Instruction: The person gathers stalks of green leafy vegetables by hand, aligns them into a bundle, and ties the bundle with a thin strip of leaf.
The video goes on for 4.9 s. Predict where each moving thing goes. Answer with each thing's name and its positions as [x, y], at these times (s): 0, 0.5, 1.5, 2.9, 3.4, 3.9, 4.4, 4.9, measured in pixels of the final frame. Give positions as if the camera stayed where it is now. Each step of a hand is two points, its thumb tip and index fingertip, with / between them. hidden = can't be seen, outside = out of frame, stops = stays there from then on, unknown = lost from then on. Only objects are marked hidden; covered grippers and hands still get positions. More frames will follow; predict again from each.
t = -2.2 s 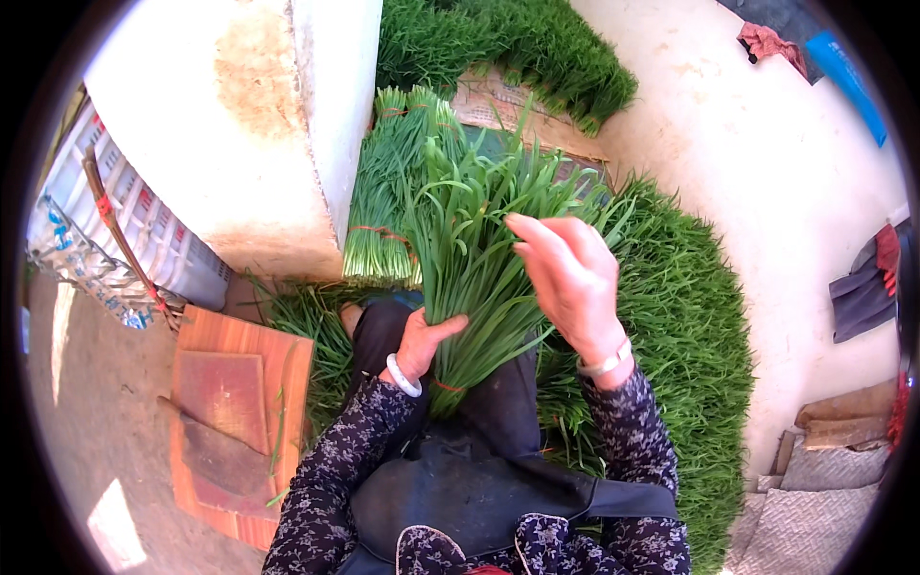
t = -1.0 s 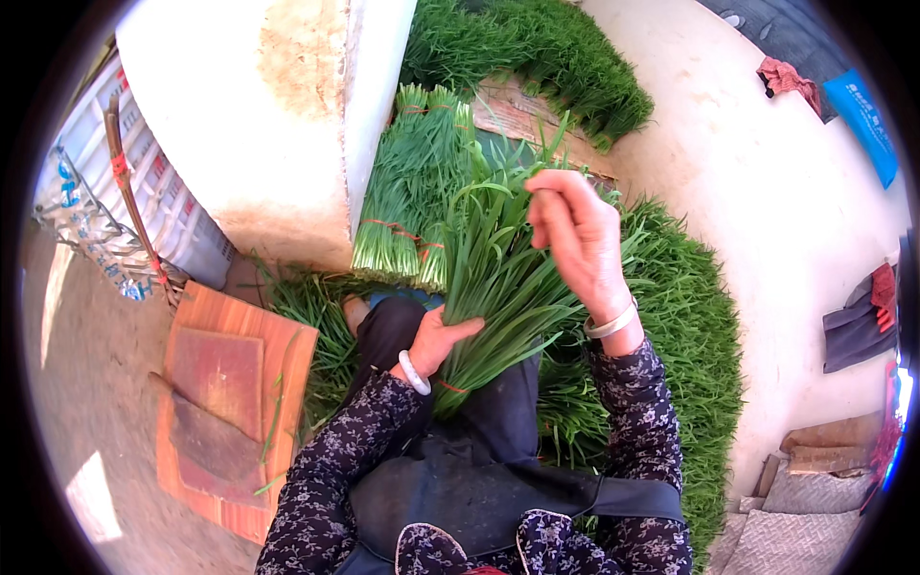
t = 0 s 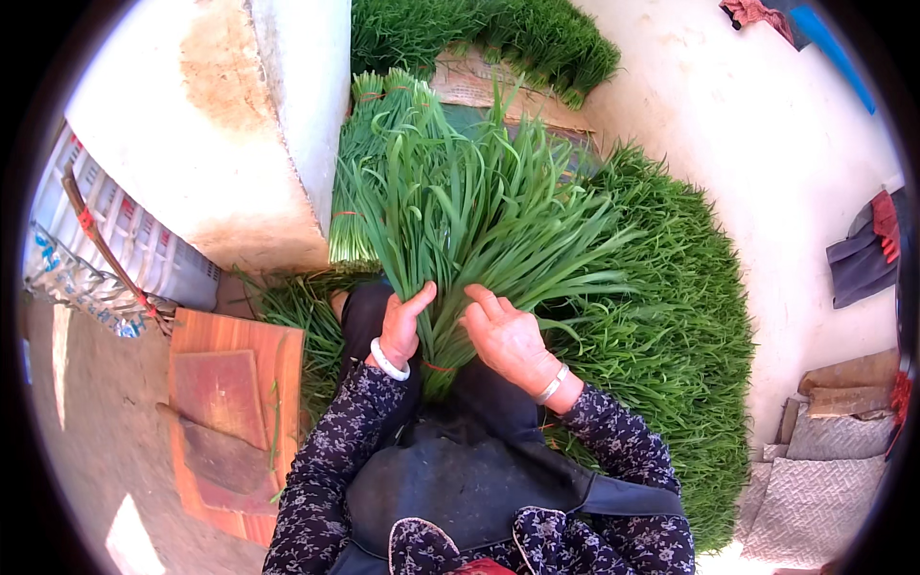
bundle of green chives tied with a red band: [463, 244] [460, 244] [432, 211] [455, 216] [400, 228] [427, 225] [442, 229] [449, 233]
left hand: [432, 285]/[440, 272] [428, 282]/[432, 266] [439, 291]/[404, 236] [456, 322]/[406, 251] [406, 297]/[406, 263] [403, 296]/[406, 261] [436, 294]/[409, 257] [427, 288]/[423, 264]
right hand: [469, 326]/[477, 316] [616, 180]/[625, 160] [424, 323]/[460, 272] [458, 273]/[467, 257] [429, 304]/[480, 241] [454, 277]/[464, 254] [447, 296]/[466, 270] [455, 312]/[474, 282]

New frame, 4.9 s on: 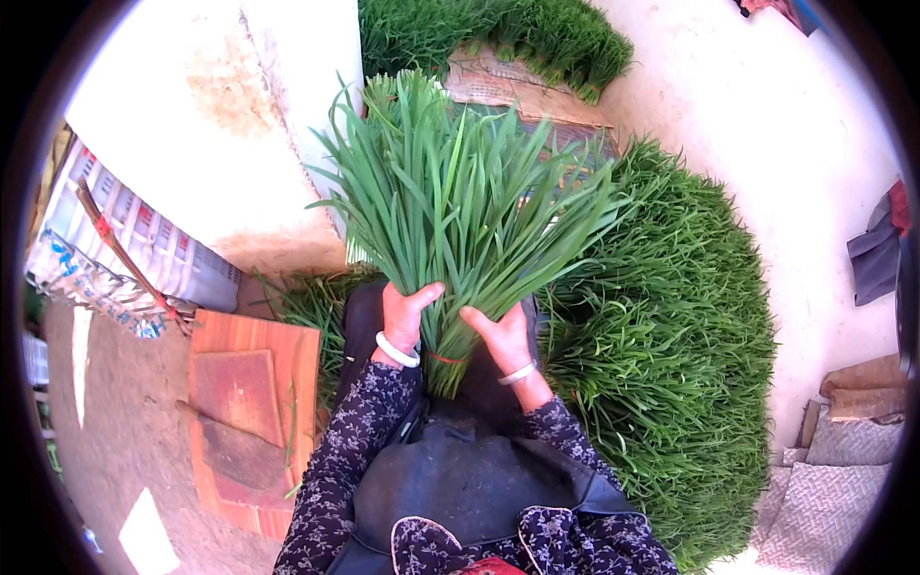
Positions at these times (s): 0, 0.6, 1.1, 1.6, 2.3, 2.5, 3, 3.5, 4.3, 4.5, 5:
bundle of green chives tied with a red band: [457, 233] [460, 231] [454, 234] [454, 237] [456, 237] [437, 238] [427, 231] [428, 232] [434, 269] [427, 266] [414, 245]
left hand: [436, 288]/[432, 265] [447, 288]/[439, 264] [443, 287]/[442, 267] [446, 286]/[439, 265] [438, 289]/[436, 266] [417, 284]/[419, 262] [375, 245]/[394, 224] [415, 266]/[406, 242] [379, 284]/[467, 268] [387, 274]/[452, 262] [397, 241]/[433, 245]
right hand: [465, 312]/[485, 282] [474, 274]/[455, 257] [499, 241]/[498, 227] [487, 264]/[489, 259] [529, 267]/[529, 284] [548, 318]/[544, 330] [451, 287]/[455, 255] [454, 298]/[468, 268] [484, 258]/[493, 238] [495, 336]/[494, 307] [507, 501]/[503, 490]

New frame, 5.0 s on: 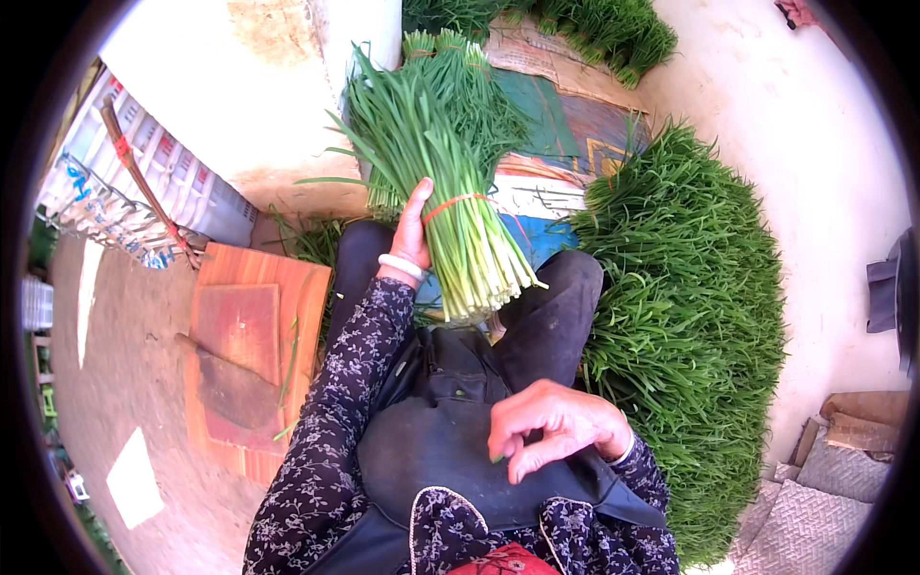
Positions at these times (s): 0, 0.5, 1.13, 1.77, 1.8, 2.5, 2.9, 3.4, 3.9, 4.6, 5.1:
bundle of green chives tied with a red band: [438, 187] [447, 201] [446, 193] [440, 195] [440, 195] [437, 201] [438, 198] [439, 199] [454, 187] [442, 207] [447, 208]
left hand: [421, 180]/[458, 191] [427, 197]/[463, 200] [407, 184]/[458, 189] [420, 186]/[464, 191] [423, 186]/[466, 192] [435, 198]/[465, 201] [454, 203]/[447, 188] [465, 209]/[446, 193] [476, 210]/[456, 182] [400, 218]/[476, 215] [417, 212]/[473, 218]
right hand: [506, 457]/[503, 444] [496, 275]/[496, 264] [550, 299]/[552, 283] [538, 281]/[540, 263] [545, 278]/[548, 262] [508, 301]/[518, 296] [504, 290]/[504, 283] [491, 341]/[493, 337] [491, 282]/[528, 214] [503, 303]/[518, 255] [489, 339]/[500, 330]

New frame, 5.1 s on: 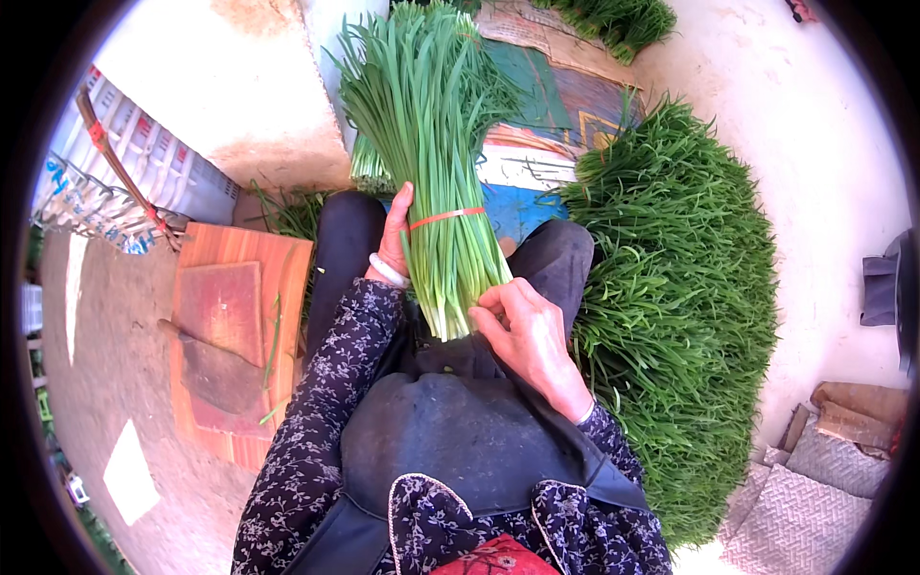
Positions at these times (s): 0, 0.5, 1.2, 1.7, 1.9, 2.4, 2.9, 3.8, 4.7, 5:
bundle of green chives tied with a red band: [436, 175] [436, 177] [443, 184] [443, 194] [444, 193] [435, 189] [439, 193] stops
left hand: [404, 179]/[463, 186] [413, 180]/[467, 184] [431, 186]/[471, 193] [417, 186]/[477, 198] [414, 187]/[476, 196] stops
right hand: [480, 313]/[492, 304] [509, 295]/[520, 287] [489, 291]/[504, 289] [492, 290]/[502, 291] [490, 297]/[499, 295] [490, 365]/[501, 357] [491, 270]/[487, 259] [475, 306]/[485, 277] [448, 297]/[459, 280] [458, 299]/[471, 299]

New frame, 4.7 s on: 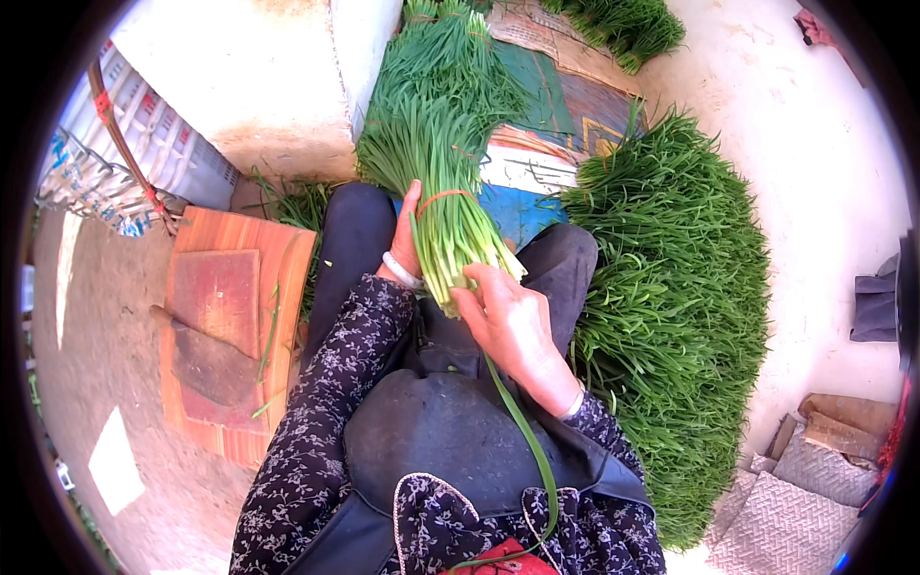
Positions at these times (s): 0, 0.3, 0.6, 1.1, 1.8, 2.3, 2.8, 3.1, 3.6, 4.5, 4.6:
single long chive leaf: [546, 477] [543, 473] [567, 476] [547, 453] [368, 345] stops
left hand: [416, 182]/[469, 192] [419, 182]/[468, 195] [417, 179]/[477, 193] [409, 179]/[465, 184] [430, 189]/[464, 198] [438, 197]/[449, 190] [439, 198]/[449, 188] [444, 197]/[458, 188] [450, 205]/[451, 192] [448, 198]/[450, 187] [447, 198]/[447, 187]
right hand: [461, 297]/[473, 280] [469, 299]/[481, 299] [504, 346]/[504, 341] [500, 288]/[499, 276] [497, 264]/[506, 250] [447, 276]/[458, 252] [442, 286]/[440, 282] [446, 367]/[447, 357] [474, 259]/[473, 250] [467, 308]/[469, 298] [457, 309]/[468, 299]

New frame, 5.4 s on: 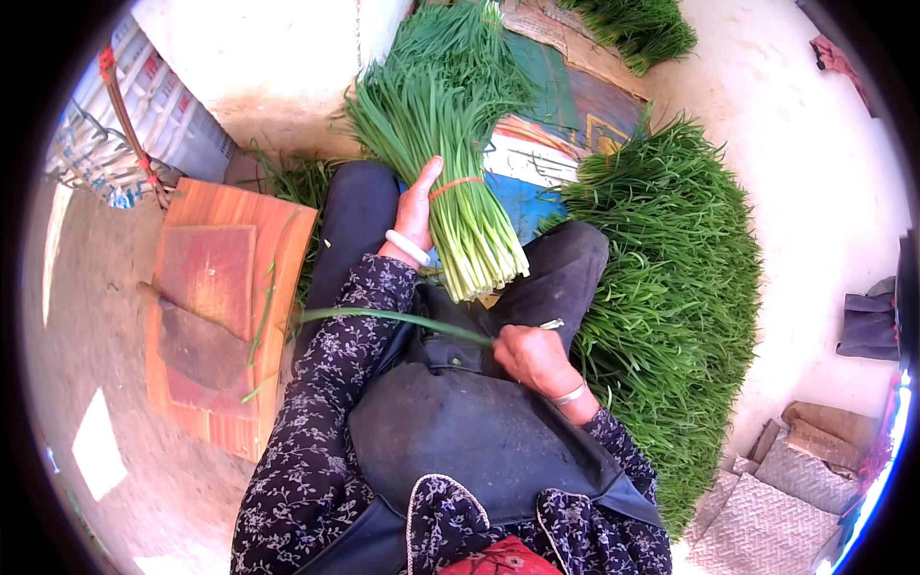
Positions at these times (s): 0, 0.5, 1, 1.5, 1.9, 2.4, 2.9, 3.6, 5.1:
bundle of green chives tied with a red band: [448, 175] [499, 134] [395, 152] [353, 279] [364, 290] [362, 299] [364, 305] [325, 317] [661, 181]
left hand: [439, 162]/[459, 171] [501, 154]/[493, 137] [464, 246]/[462, 206] [438, 325]/[423, 259] [410, 324]/[408, 261] [405, 347]/[412, 287] [425, 341]/[427, 289] [356, 393]/[336, 374] [634, 176]/[643, 148]
right hand: [495, 345]/[511, 344] [506, 226]/[522, 172] [499, 268]/[514, 181] [452, 293]/[427, 248] [482, 232]/[478, 199] [447, 256]/[441, 254] [453, 247]/[456, 224] [411, 328]/[392, 247] [622, 186]/[637, 187]

